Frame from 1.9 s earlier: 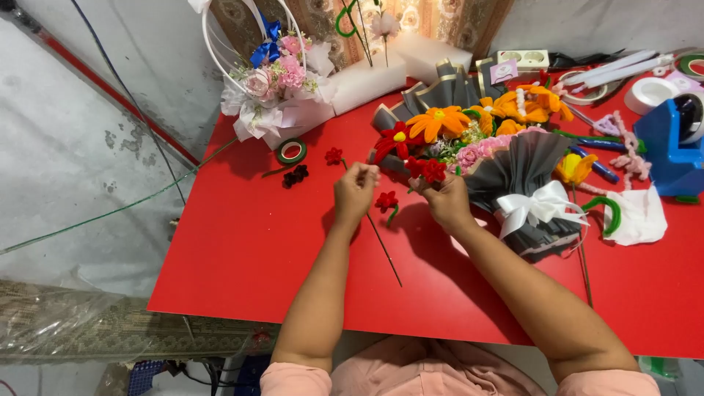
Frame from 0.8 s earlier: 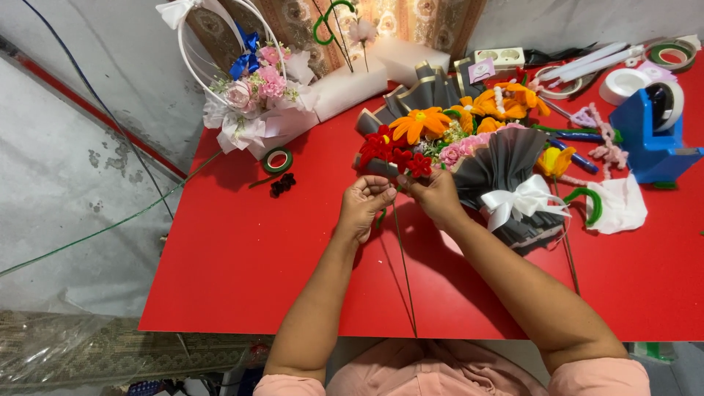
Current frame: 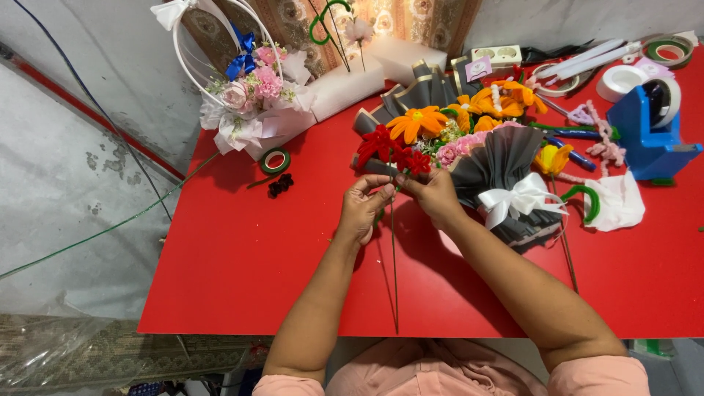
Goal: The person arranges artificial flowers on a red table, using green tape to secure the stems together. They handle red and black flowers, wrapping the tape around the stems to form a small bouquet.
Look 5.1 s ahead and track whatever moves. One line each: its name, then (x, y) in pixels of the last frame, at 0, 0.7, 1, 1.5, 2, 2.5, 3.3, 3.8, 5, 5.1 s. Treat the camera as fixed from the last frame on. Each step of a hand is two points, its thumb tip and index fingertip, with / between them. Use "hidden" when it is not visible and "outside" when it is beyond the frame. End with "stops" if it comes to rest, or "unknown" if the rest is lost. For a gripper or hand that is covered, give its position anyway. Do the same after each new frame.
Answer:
left hand: (393, 185)/(388, 179) (396, 189)/(388, 176) (395, 189)/(390, 180) (397, 190)/(391, 183) (396, 191)/(390, 185) (392, 190)/(390, 182) (393, 188)/(392, 185) (393, 186)/(391, 184) (395, 191)/(394, 193) (392, 191)/(392, 194)

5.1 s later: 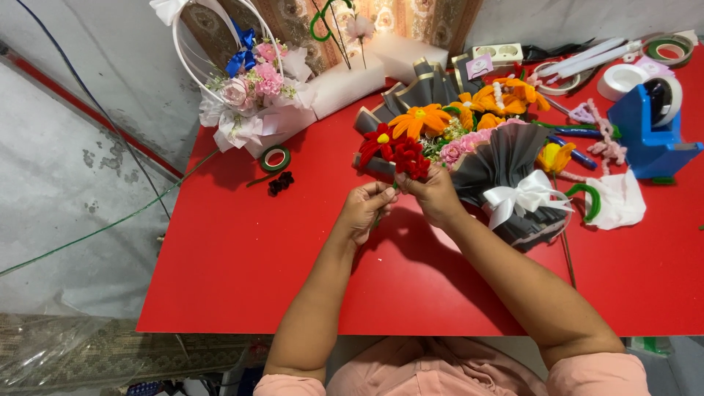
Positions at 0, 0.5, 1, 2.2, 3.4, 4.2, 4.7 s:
red flower sprig on long wire stem: (397, 184) (397, 181) (399, 182) (401, 183) (318, 168) (279, 167) (292, 168)
green floral tape roll: (275, 158) (275, 158) (275, 158) (275, 158) (275, 158) (307, 161) (350, 182)
left hand: (392, 189)/(392, 192) (393, 187)/(394, 187) (399, 189)/(396, 192) (395, 192)/(399, 190) (319, 164)/(320, 165) (275, 163)/(281, 165) (291, 162)/(296, 164)
right hand: (392, 177)/(398, 175) (391, 178)/(396, 176) (390, 177)/(396, 180) (398, 178)/(403, 178) (337, 177)/(329, 160) (322, 175)/(315, 162) (349, 196)/(343, 180)

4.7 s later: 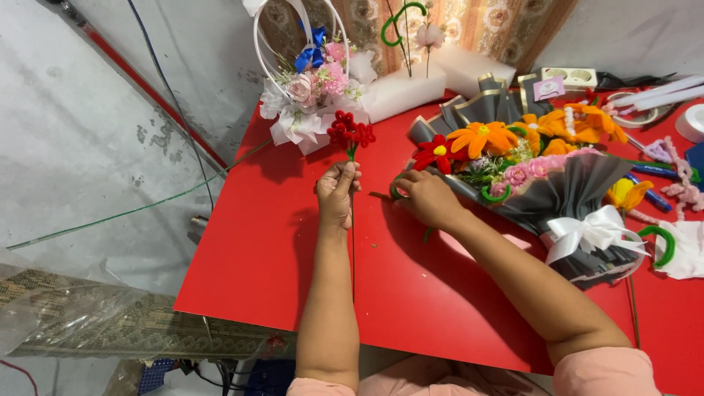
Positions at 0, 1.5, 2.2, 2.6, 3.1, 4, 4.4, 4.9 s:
red flower sprig on long wire stem: (351, 168) (390, 177) (392, 172) (396, 172) stops
left hand: (351, 163)/(354, 165) (385, 183)/(387, 188) (386, 176)/(390, 183) (388, 176)/(387, 170) (390, 178)/(393, 174) (388, 180)/(391, 185) (397, 181)/(397, 187) (398, 178)/(393, 184)
right hand: (399, 204)/(395, 187) (389, 175)/(391, 178) (388, 174)/(391, 177) (391, 170)/(393, 175) (394, 169)/(396, 169) (394, 182)/(392, 176) (402, 186)/(401, 180) (397, 175)/(398, 174)

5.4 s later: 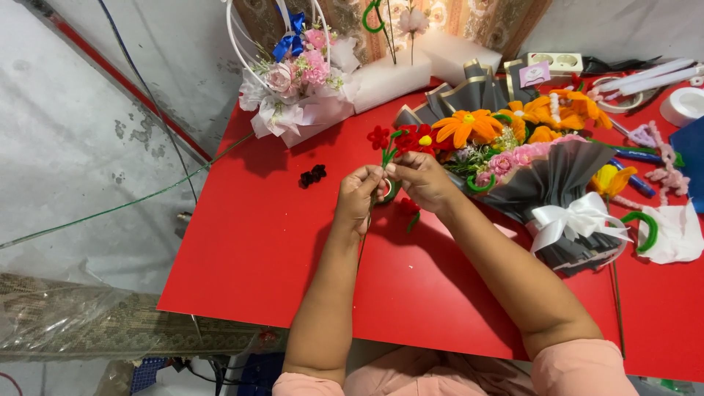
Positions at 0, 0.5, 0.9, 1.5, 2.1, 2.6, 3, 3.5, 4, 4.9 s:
red flower sprig on long wire stem: (384, 168) (388, 171) (378, 172) (370, 179) (375, 177) (375, 179) (374, 181) (376, 184) (372, 182) (379, 182)
left hand: (380, 169)/(385, 174) (387, 169)/(390, 178) (383, 166)/(379, 165) (378, 171)/(371, 172) (378, 165)/(376, 165) (374, 170)/(346, 157) (379, 171)/(350, 160) (376, 171)/(368, 163) (372, 168)/(364, 161) (380, 171)/(374, 170)
right hand: (385, 168)/(388, 167) (388, 169)/(390, 167) (377, 175)/(383, 179) (374, 182)/(380, 185) (375, 179)/(379, 181) (375, 181)/(376, 180) (373, 186)/(374, 183) (379, 188)/(382, 190) (374, 183)/(376, 188) (383, 183)/(383, 185)

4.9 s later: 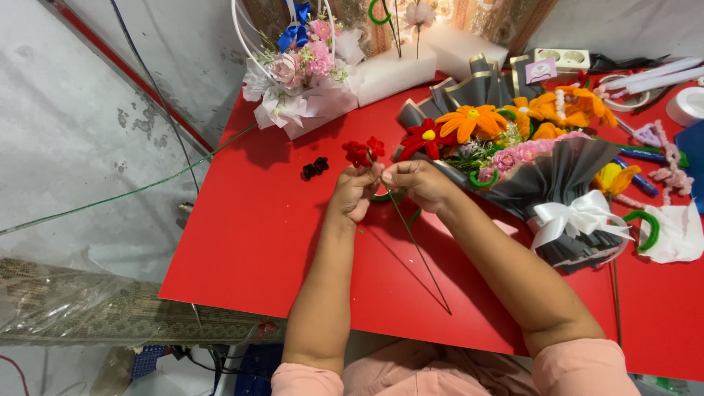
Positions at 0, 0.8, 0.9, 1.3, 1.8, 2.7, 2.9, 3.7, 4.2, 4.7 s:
left hand: (382, 165)/(376, 164) (380, 167)/(372, 157) (382, 164)/(370, 150) (381, 162)/(362, 153) (377, 168)/(371, 171) (380, 165)/(366, 158) (381, 165)/(371, 162) (375, 165)/(361, 157) (379, 163)/(356, 155) (379, 164)/(365, 155)

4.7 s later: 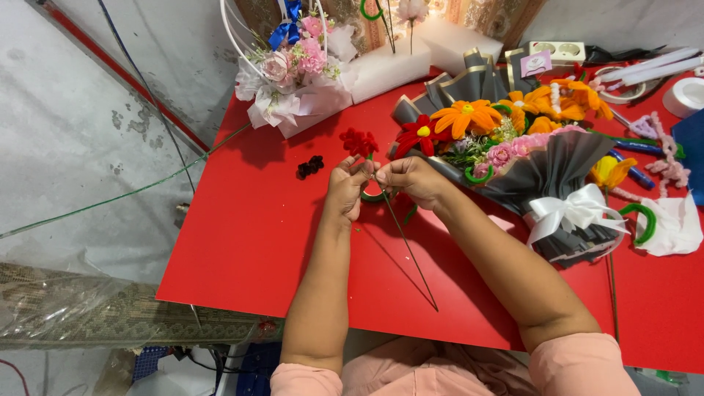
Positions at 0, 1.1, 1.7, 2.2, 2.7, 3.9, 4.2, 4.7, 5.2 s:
red flower sprig on long wire stem: (375, 172) (376, 170) (374, 171) (377, 170) (375, 170) (378, 164) (377, 162) (377, 162) (388, 164)
green floral tape roll: (373, 190) (373, 189) (372, 190) (373, 190) (373, 190) (380, 187) (381, 189) (386, 190) (390, 187)
left hand: (375, 161)/(361, 153) (374, 163)/(361, 151) (372, 160)/(348, 150) (375, 159)/(361, 152) (375, 161)/(354, 150) (384, 168)/(381, 155) (377, 167)/(377, 154) (373, 166)/(377, 161) (375, 168)/(386, 167)

